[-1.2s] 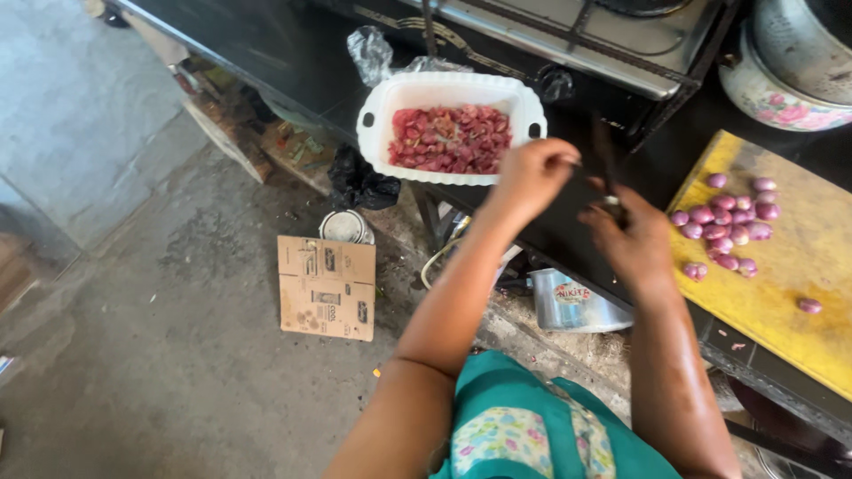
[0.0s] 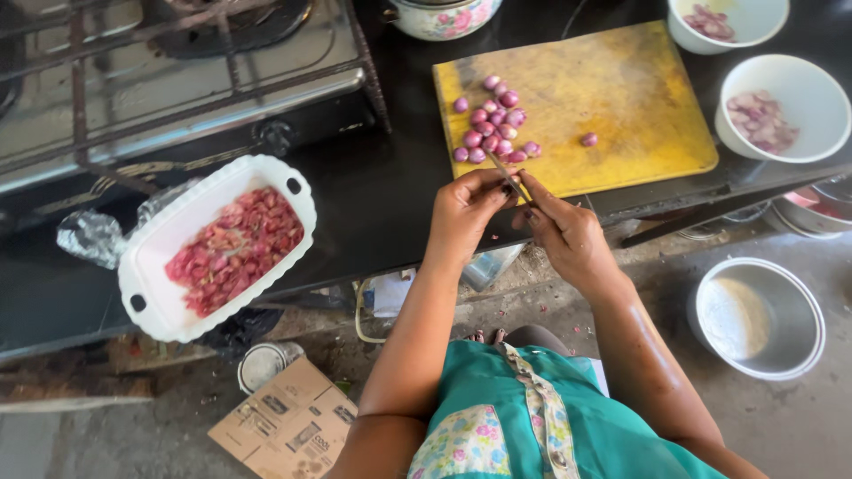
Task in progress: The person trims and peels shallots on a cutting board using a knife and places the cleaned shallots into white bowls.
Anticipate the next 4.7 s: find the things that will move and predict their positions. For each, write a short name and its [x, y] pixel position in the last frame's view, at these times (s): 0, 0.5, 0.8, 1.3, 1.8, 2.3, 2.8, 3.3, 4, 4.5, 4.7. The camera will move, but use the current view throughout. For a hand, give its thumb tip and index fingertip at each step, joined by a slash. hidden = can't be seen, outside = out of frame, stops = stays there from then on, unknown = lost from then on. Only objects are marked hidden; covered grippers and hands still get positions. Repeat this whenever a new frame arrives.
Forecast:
small kitchen knife: [514, 184] [511, 186] [512, 187] [510, 178] [511, 206] [507, 211] [514, 210] [519, 195] stops
purple shallot: [510, 185] [509, 192] [507, 186] [491, 194] [477, 187] [493, 188] [496, 190] stops
left hand: [503, 190]/[510, 175] [500, 198]/[509, 181] [497, 193]/[508, 176] [488, 199]/[494, 177] [471, 200]/[475, 174] [489, 204]/[487, 173] [492, 200]/[491, 176] [493, 204]/[497, 182] [492, 199]/[497, 180] [492, 201]/[500, 177] [498, 202]/[502, 181]
right hand: [532, 217]/[525, 173] [538, 227]/[523, 181] [538, 225]/[524, 181] [532, 219]/[521, 178] [522, 230]/[510, 183] [517, 233]/[508, 187] [528, 230]/[514, 185] [537, 227]/[517, 188] [536, 223]/[519, 187] [531, 231]/[517, 184] [536, 223]/[519, 183]

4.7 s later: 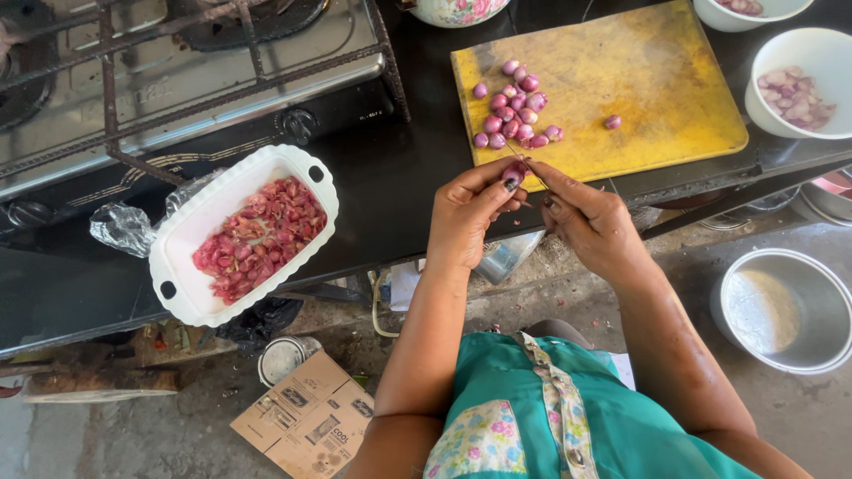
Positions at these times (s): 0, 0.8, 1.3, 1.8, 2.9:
small kitchen knife: [531, 173] [534, 194] [516, 192] [528, 179] [528, 179]
right hand: [550, 204]/[532, 163] [547, 223]/[531, 177] [540, 218]/[523, 165] [545, 208]/[527, 170] [541, 202]/[525, 159]

